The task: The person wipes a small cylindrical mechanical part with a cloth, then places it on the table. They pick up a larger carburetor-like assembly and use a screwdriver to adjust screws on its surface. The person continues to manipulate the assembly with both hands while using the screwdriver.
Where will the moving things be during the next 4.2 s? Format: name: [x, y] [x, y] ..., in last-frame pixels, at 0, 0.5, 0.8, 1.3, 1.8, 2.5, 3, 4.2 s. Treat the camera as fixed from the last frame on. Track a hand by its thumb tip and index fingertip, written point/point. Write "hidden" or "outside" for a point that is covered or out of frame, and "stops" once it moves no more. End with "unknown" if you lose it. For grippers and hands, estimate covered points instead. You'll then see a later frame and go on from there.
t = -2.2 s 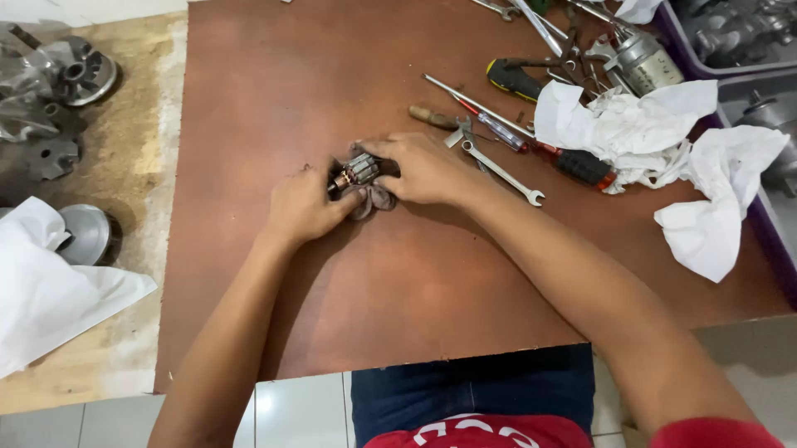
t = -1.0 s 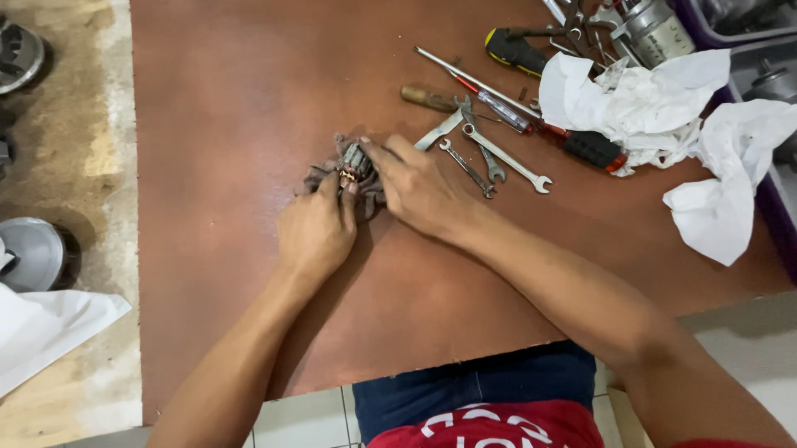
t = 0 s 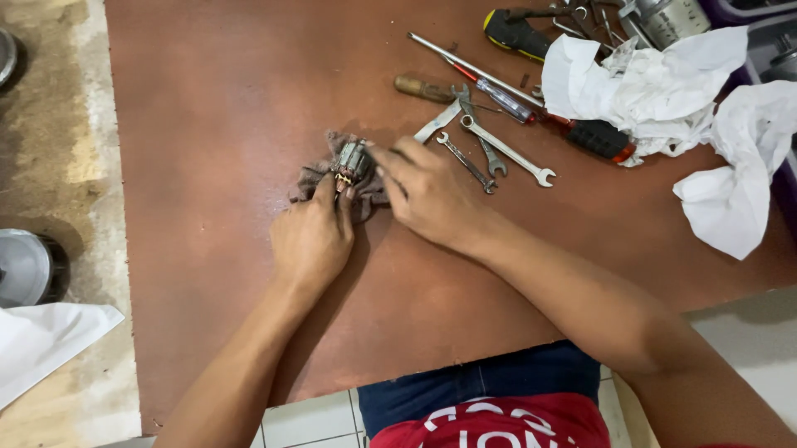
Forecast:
dark folded sandpaper strip: [372, 152] [381, 154] [376, 151] [371, 152] [377, 149] [371, 150] [374, 148] [404, 138]
left hand: [349, 192]/[334, 194] [347, 192]/[335, 189] [340, 189]/[330, 174] [362, 174]/[344, 151] [362, 177]/[350, 148] [359, 181]/[343, 152] [357, 180]/[342, 151] [364, 182]/[346, 149]
right hand: [382, 172]/[368, 146] [385, 175]/[365, 137] [385, 179]/[366, 144] [388, 178]/[365, 144] [388, 181]/[366, 144] [389, 186]/[362, 147] [395, 182]/[364, 147] [393, 142]/[383, 119]

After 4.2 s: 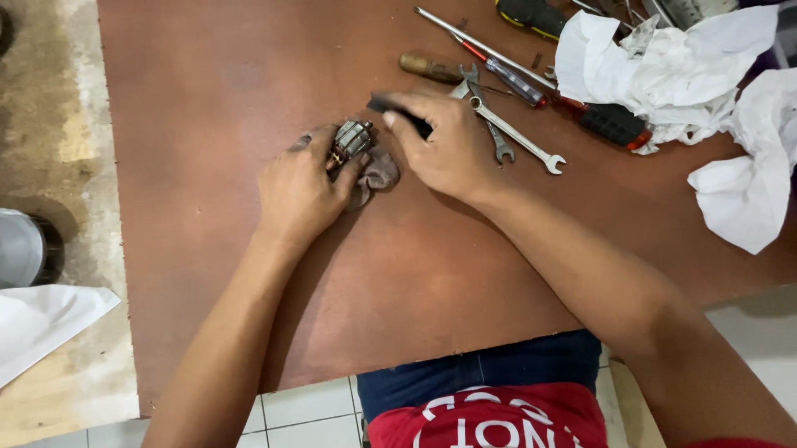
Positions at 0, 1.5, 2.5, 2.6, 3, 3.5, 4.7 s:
dark folded sandpaper strip: [398, 115] [383, 118] hidden hidden hidden hidden [386, 135]
left hand: [358, 161]/[338, 125] [357, 163]/[334, 132] [363, 161]/[341, 131] [362, 161]/[342, 132] [363, 160]/[339, 138] stops
right hand: [387, 119]/[376, 93] [355, 123]/[369, 128] [403, 145]/[361, 130] [401, 145]/[361, 129] [403, 150]/[365, 133] [383, 139]/[380, 106] [364, 139]/[373, 139]

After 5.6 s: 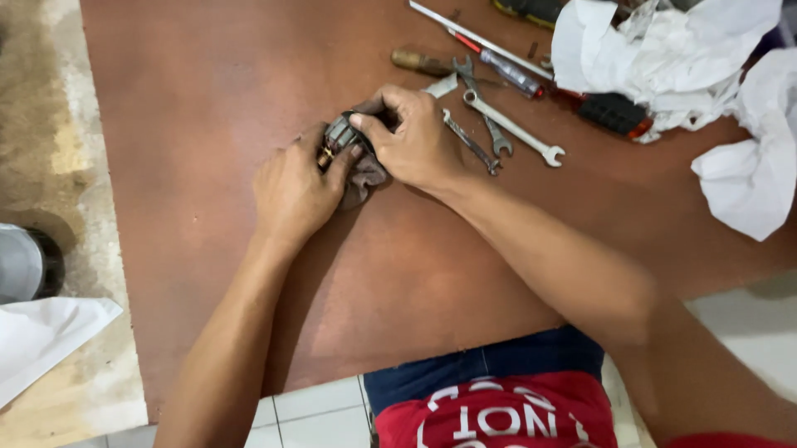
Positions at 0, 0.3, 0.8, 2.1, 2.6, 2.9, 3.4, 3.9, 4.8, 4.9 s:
small motor armature with copper windings: [339, 134] [338, 134] [340, 136] [338, 133] [338, 135] [338, 134] [343, 142] [328, 138] [300, 135] [294, 134]
dark folded sandpaper strip: [381, 119] [386, 124] [396, 124] [395, 120] [401, 117] [397, 121] [420, 104] hidden hidden hidden
left hand: [355, 150]/[331, 140] [357, 149]/[332, 139] [358, 151]/[331, 138] [353, 144]/[332, 142] [353, 145]/[333, 141] [353, 144]/[333, 140] [359, 154]/[334, 139] [329, 154]/[331, 130] [274, 137]/[308, 158] [269, 136]/[304, 155]
right hand: [355, 119]/[360, 118] [358, 123]/[367, 125] [378, 125]/[381, 120] [395, 132]/[348, 114] [393, 135]/[371, 123] [388, 139]/[365, 135] [406, 125]/[392, 104] [381, 169]/[363, 122] [416, 149]/[371, 145] [418, 156]/[374, 151]

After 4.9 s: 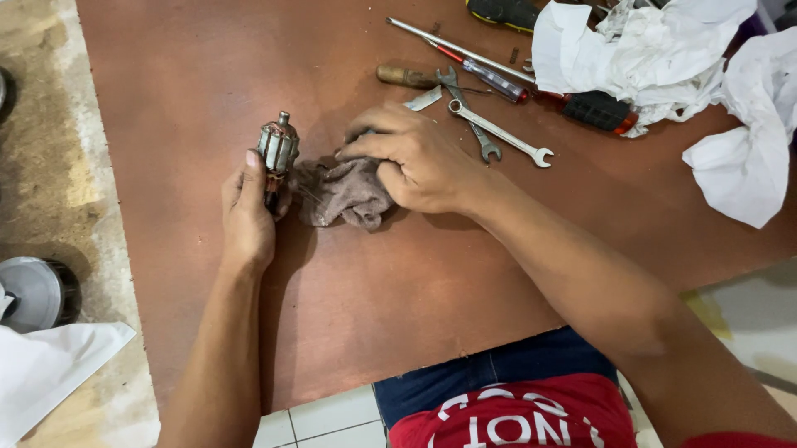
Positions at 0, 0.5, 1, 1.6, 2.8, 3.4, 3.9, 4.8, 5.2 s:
small motor armature with copper windings: [276, 148] [282, 148] [319, 134] outside outside outside outside outside outside
dirty gray-brown rag: [345, 193] [327, 187] [365, 184] [341, 189] stops
dark folded sandpaper strip: hidden [370, 179] [373, 164] [377, 143] stops
left hand: [251, 151]/[288, 167] [258, 155]/[300, 165] [287, 136]/[328, 159] outside/[316, 48] outside outside outside outside outside
right hand: [393, 160]/[350, 158] [357, 185]/[365, 183] [351, 168]/[309, 89] [378, 32]/outside outside outside outside outside outside

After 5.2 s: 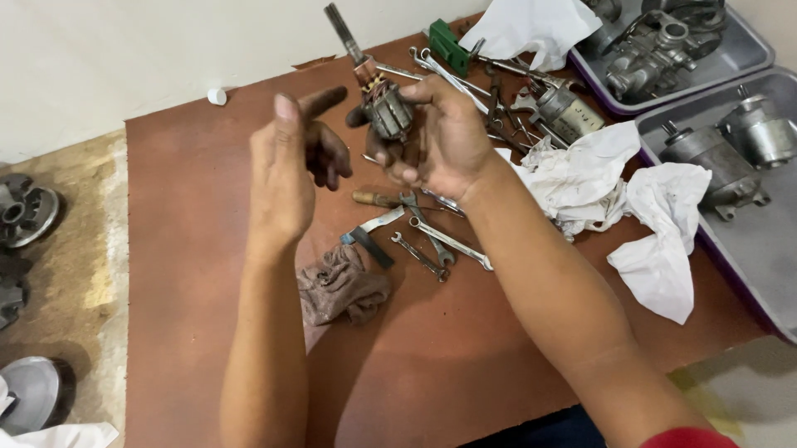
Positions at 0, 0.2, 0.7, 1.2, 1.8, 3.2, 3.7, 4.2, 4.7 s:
small motor armature with copper windings: [385, 107] [412, 79] [394, 117] [397, 130] [397, 136] [466, 88] [463, 92] [456, 100] [456, 100]
left hand: [280, 102]/[342, 98] [220, 88]/[296, 79] [159, 88]/[252, 79] [170, 82]/[261, 81] [163, 84]/[257, 83] outside/[62, 62] outside/[83, 86] [49, 134]/[138, 80] [344, 152]/[347, 162]
right hand: [405, 85]/[370, 113] [424, 72]/[397, 87] [389, 135]/[403, 110] [392, 148]/[407, 132] [393, 152]/[408, 133] [457, 102]/[468, 86] [457, 119]/[460, 106] [407, 201]/[422, 179] [398, 197]/[412, 172]

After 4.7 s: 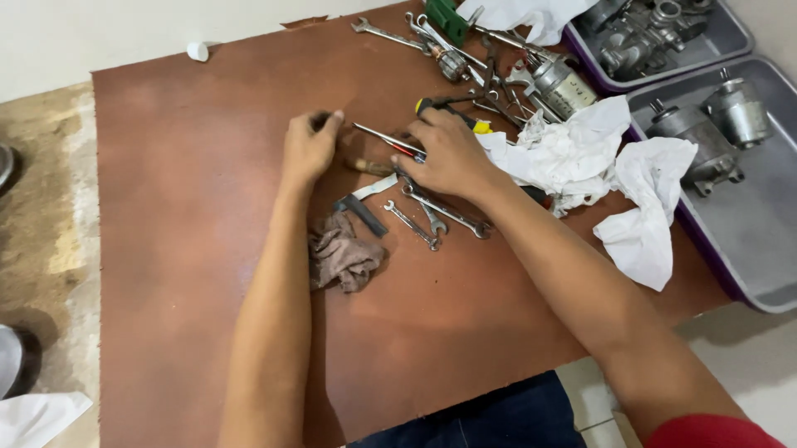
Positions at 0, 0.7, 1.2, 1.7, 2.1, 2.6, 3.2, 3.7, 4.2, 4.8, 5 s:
gray metal carburetor: [641, 40] [641, 40] [641, 40] [634, 11] [636, 12] [656, 17] [666, 19] [636, 7] [486, 63] [392, 116] [392, 120]
left hand: [337, 111]/[339, 122] [346, 119]/[341, 119] [348, 119]/[342, 119] [349, 116]/[343, 116] [349, 117]/[343, 117] [350, 127]/[343, 125] [352, 127]/[342, 124] [341, 122]/[339, 120] [312, 103]/[330, 110] stops
right hand: [397, 161]/[412, 135] [384, 204]/[378, 184] [407, 156]/[410, 132] [607, 36]/outside [602, 42]/outside [598, 50]/[678, 2] [626, 20]/[692, 5] outside [546, 29]/[490, 39] [445, 101]/[413, 107] [442, 107]/[413, 113]

